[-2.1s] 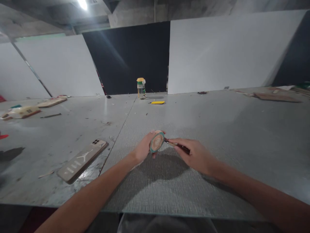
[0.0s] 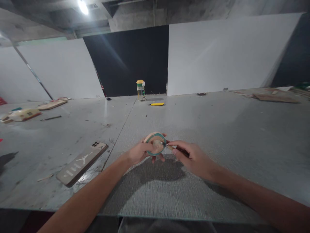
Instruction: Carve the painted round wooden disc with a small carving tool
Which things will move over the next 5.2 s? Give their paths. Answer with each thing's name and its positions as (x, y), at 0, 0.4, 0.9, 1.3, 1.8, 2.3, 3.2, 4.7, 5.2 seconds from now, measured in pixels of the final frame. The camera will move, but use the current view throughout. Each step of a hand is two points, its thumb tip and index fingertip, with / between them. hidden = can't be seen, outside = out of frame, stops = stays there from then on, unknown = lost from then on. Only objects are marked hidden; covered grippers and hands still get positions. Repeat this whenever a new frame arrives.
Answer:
round wooden disc with teal paint: (155, 144) (158, 142) (158, 142) (158, 143) (157, 139) (159, 137) (159, 144) (163, 147) (161, 142)
left hand: (159, 150)/(166, 137) (161, 154)/(165, 137) (161, 153)/(165, 138) (163, 153)/(166, 140) (163, 146)/(162, 141) (159, 140)/(160, 139) (168, 150)/(168, 139) (170, 155)/(168, 135) (162, 151)/(164, 130)
right hand: (174, 150)/(166, 147) (174, 149)/(167, 145) (173, 151)/(165, 144) (173, 151)/(165, 146) (175, 148)/(167, 142) (173, 154)/(163, 146) (173, 152)/(164, 145) (174, 152)/(166, 146) (176, 149)/(167, 141)

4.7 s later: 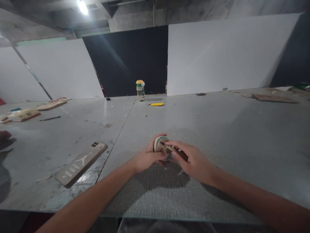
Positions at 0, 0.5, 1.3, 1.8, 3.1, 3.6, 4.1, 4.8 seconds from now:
round wooden disc with teal paint: (162, 147) (160, 143) (154, 140) (156, 143) (155, 145) (155, 144) (155, 144) (153, 142)
left hand: (169, 156)/(168, 135) (161, 151)/(163, 130) (154, 135)/(161, 131) (153, 134)/(163, 135) (154, 134)/(162, 137) (153, 133)/(163, 136) (155, 138)/(164, 137) (147, 131)/(160, 133)
right hand: (173, 152)/(165, 146) (175, 149)/(166, 141) (175, 150)/(166, 142) (176, 153)/(164, 146) (177, 156)/(163, 148) (176, 156)/(163, 150) (175, 157)/(162, 152) (174, 155)/(162, 149)

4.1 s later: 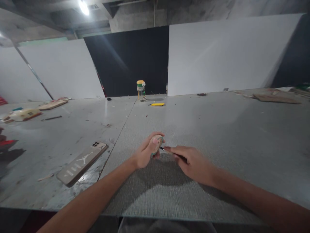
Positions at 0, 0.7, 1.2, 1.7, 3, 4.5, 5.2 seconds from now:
left hand: (156, 138)/(165, 137) (149, 131)/(161, 133) (150, 131)/(161, 134) (152, 133)/(161, 134) (152, 134)/(161, 133) stops
right hand: (176, 157)/(163, 152) (175, 155)/(163, 149) stops

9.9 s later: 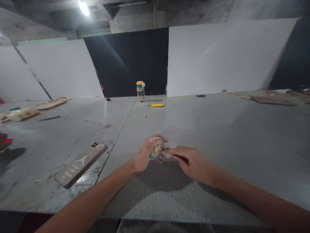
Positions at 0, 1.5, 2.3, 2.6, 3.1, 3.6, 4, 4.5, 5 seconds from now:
left hand: (154, 137)/(166, 141) (153, 136)/(167, 145) (149, 134)/(165, 140) (149, 134)/(166, 139) (149, 133)/(165, 139) (151, 132)/(167, 138) (154, 134)/(167, 140) (155, 135)/(165, 142) (149, 134)/(163, 138)
right hand: (175, 157)/(163, 152) (174, 160)/(163, 158) (173, 160)/(160, 156) (173, 159)/(159, 155) (173, 159)/(160, 154) (174, 154)/(163, 147) (174, 159)/(162, 153) (172, 162)/(159, 156) (169, 162)/(158, 153)

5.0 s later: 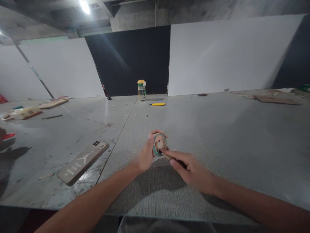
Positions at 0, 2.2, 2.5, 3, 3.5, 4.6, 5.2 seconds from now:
round wooden disc with teal paint: (159, 144) (142, 113) (148, 123) (159, 134) (161, 137) stops
thin brown-handled carving tool: (174, 159) (175, 141) stops
yellow utility knife: (158, 104) hidden (173, 118) (168, 131) (169, 132) (178, 147) (180, 147)
left hand: (150, 133)/(164, 137) (142, 105)/(147, 109) (147, 114)/(153, 117) (167, 129)/(167, 131) (169, 132)/(170, 135) (171, 150)/(167, 135) (172, 151)/(167, 135)

